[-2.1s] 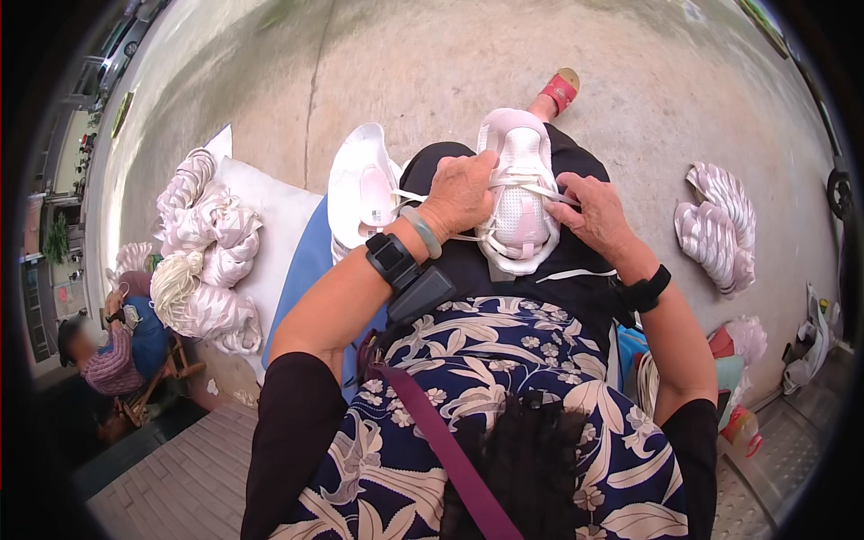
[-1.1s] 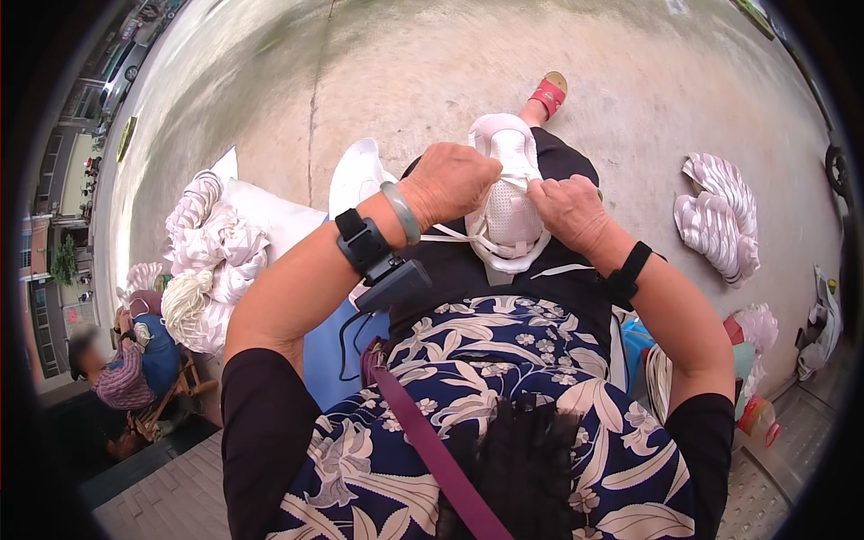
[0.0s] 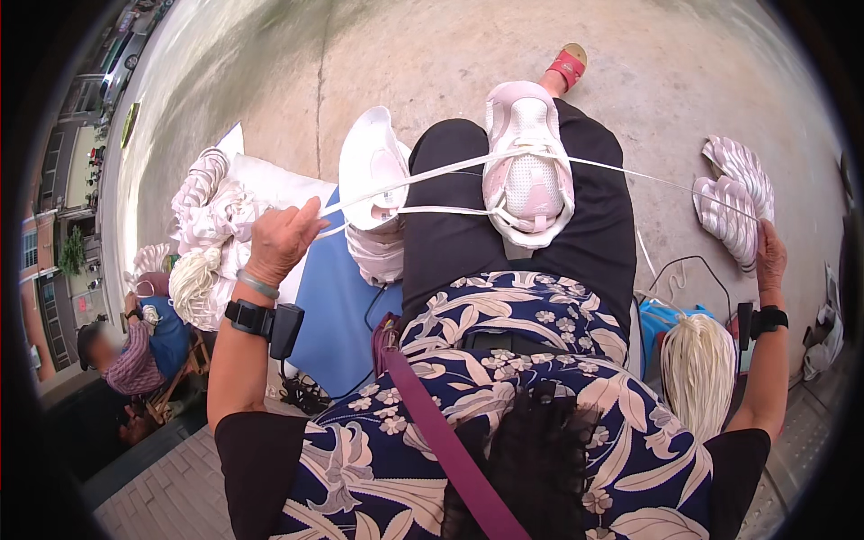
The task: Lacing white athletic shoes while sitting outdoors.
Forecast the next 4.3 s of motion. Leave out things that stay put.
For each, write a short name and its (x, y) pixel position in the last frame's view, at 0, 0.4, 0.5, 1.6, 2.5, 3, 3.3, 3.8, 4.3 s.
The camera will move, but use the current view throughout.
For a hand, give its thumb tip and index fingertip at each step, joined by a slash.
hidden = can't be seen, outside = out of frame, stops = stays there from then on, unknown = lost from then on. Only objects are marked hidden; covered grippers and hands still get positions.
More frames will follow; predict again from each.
left hand: (321, 222)/(319, 201) (219, 234)/(215, 230) (220, 222)/(218, 230) (494, 145)/(474, 157) (489, 129)/(481, 131) (490, 131)/(479, 131) (494, 133)/(480, 131) (507, 137)/(490, 127) (512, 181)/(504, 145)
right hand: (761, 226)/(762, 219) (812, 243)/(815, 237) (805, 233)/(800, 239) (572, 143)/(567, 147) (551, 159)/(561, 162) (554, 159)/(564, 161) (553, 159)/(563, 161) (553, 157)/(563, 159) (528, 172)/(529, 166)

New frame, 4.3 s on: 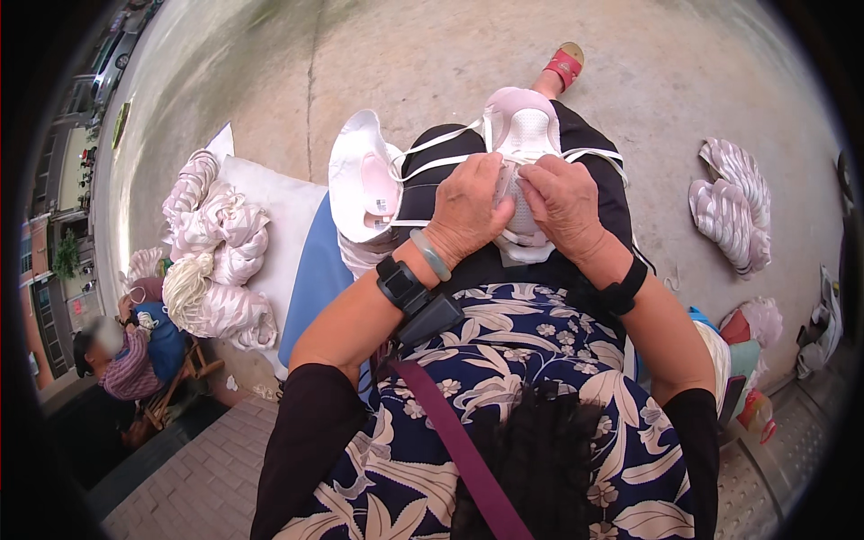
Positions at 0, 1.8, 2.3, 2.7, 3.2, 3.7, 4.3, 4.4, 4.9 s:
flat white shoelace: (516, 159) (521, 161) (529, 166) (521, 163) (520, 162) (528, 163) (542, 157) stops
left hand: (510, 194)/(504, 157) (480, 171)/(470, 165) (499, 180)/(498, 161) (477, 168)/(480, 161) (490, 155)/(499, 159) (504, 175)/(501, 161) (534, 177)/(533, 166) (533, 177)/(533, 166) (541, 178)/(538, 170)
right hand: (527, 185)/(528, 180) (676, 275)/(680, 272) (563, 205)/(567, 178) (560, 206)/(562, 186) (569, 206)/(571, 206) (599, 227)/(613, 197) (551, 194)/(561, 175) (551, 193)/(559, 176) (552, 190)/(554, 179)

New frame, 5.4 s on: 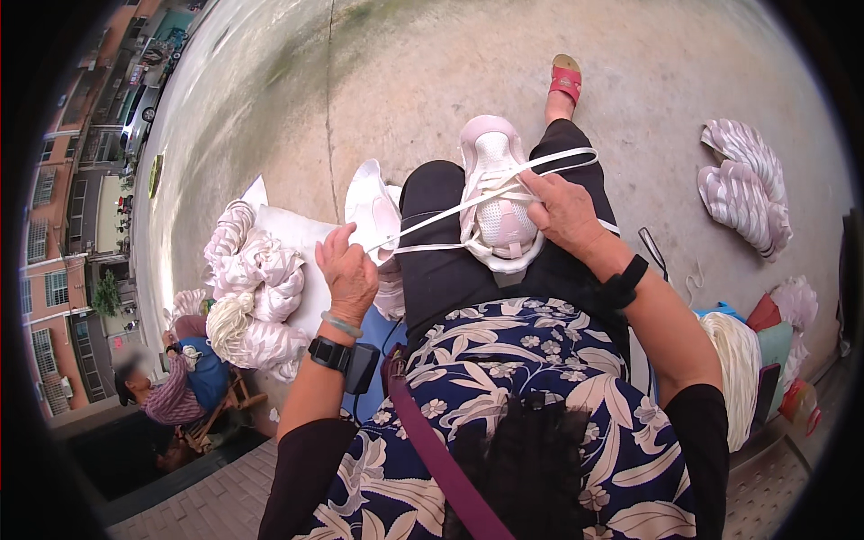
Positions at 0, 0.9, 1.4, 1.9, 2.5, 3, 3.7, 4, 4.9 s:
left hand: (362, 261)/(361, 259) (478, 208)/(469, 204) (492, 206)/(480, 194) (483, 206)/(472, 208) (407, 266)/(401, 270) (371, 228)/(371, 220) (258, 285)/(257, 289) (402, 252)/(404, 269) (458, 194)/(462, 205)
right hand: (533, 205)/(525, 178) (531, 157)/(528, 160) (519, 181)/(533, 180) (512, 183)/(534, 185) (524, 178)/(533, 179) (567, 196)/(568, 193) (759, 214)/(760, 215) (608, 226)/(605, 237) (543, 186)/(542, 186)

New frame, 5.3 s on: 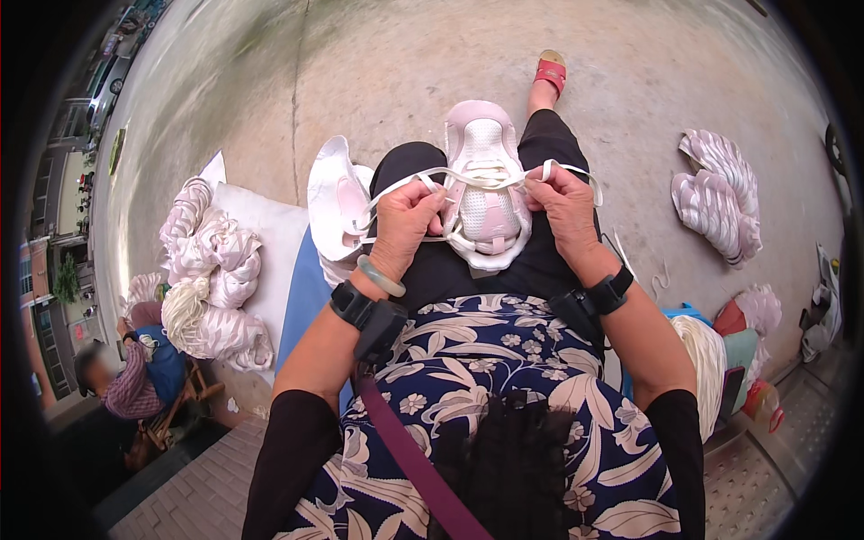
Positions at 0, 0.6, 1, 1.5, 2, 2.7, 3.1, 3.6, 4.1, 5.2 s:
white and pink athletic shoe: (485, 186) (482, 186) (485, 185) (484, 185) (480, 180) (478, 168) (477, 171) (487, 174) (481, 180) (477, 179)
flat white shoelace: (485, 177) (482, 177) (483, 177) (483, 173) (464, 172) (511, 153) (515, 157) (489, 162) (488, 174) (481, 172)
left hand: (441, 192)/(446, 200) (439, 188)/(443, 198) (444, 184)/(447, 191) (458, 184)/(447, 184) (458, 215)/(451, 181) (450, 177)/(456, 166) (442, 182)/(446, 171) (459, 195)/(462, 166) (429, 166)/(421, 153) (449, 170)/(452, 162)
right hand: (530, 181)/(528, 181) (517, 186)/(519, 185) (519, 191)/(529, 183) (528, 190)/(528, 185) (466, 201)/(474, 195) (459, 181)/(461, 177) (449, 186)/(451, 180) (520, 196)/(525, 198) (648, 255)/(648, 253) (638, 211)/(634, 217)

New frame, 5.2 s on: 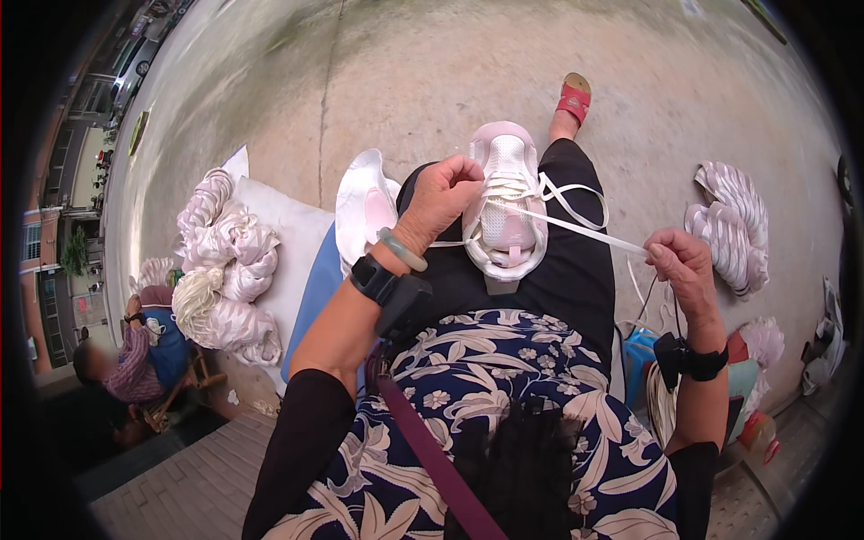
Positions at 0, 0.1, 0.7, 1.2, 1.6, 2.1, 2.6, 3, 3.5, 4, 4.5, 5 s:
flat white shoelace: (510, 196) (523, 199) (526, 189) (527, 193) (512, 198) (504, 201) (505, 197) (505, 195) (507, 198) (504, 200) (501, 205) (494, 200)
left hand: (480, 190)/(483, 183) (502, 191)/(503, 191) (518, 207)/(521, 200) (520, 209)/(521, 204) (462, 208)/(460, 210) (338, 246)/(332, 238) (476, 208)/(466, 205) (481, 208)/(470, 205) (488, 214)/(476, 212) (421, 215)/(418, 221) (446, 221)/(448, 221) (499, 280)/(503, 275)
right hand: (654, 244)/(649, 250) (657, 235)/(652, 243) (525, 241)/(532, 204) (532, 228)/(532, 198) (540, 233)/(544, 191) (537, 232)/(544, 192) (533, 214)/(538, 211) (536, 200)/(537, 197) (530, 186)/(535, 197) (527, 195)/(535, 198) (531, 197)/(524, 192) (507, 221)/(508, 213)

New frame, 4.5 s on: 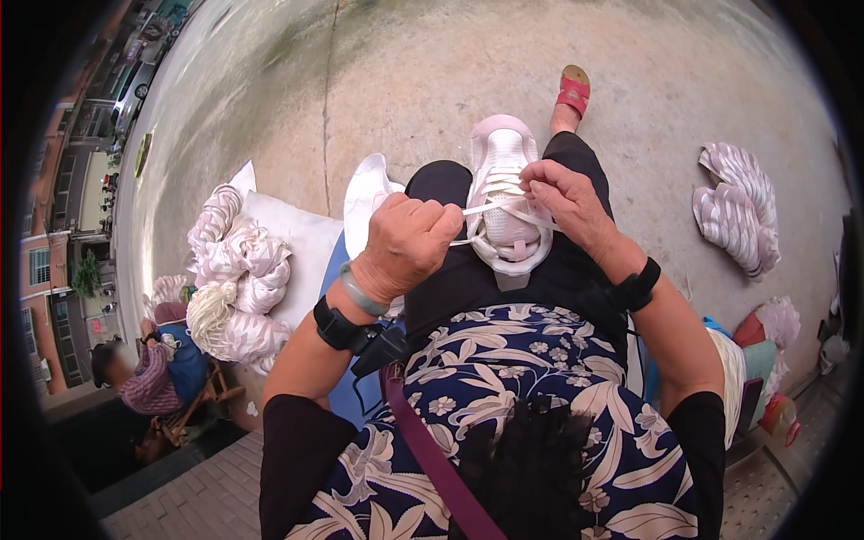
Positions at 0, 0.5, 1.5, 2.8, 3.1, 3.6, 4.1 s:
flat white shoelace: (502, 197) (496, 194) (507, 195) (544, 227) (525, 189) (506, 196) (481, 184)
left hand: (450, 217)/(451, 217) (506, 271)/(509, 266) (421, 237)/(421, 236) (524, 189)/(527, 184) (530, 154)/(535, 139) (313, 177)/(313, 164) (595, 202)/(603, 184)
right hand: (532, 188)/(525, 184) (510, 214)/(511, 206) (624, 197)/(624, 188) (602, 339)/(603, 325) (645, 263)/(650, 264) (707, 238)/(711, 250) (601, 227)/(608, 220)

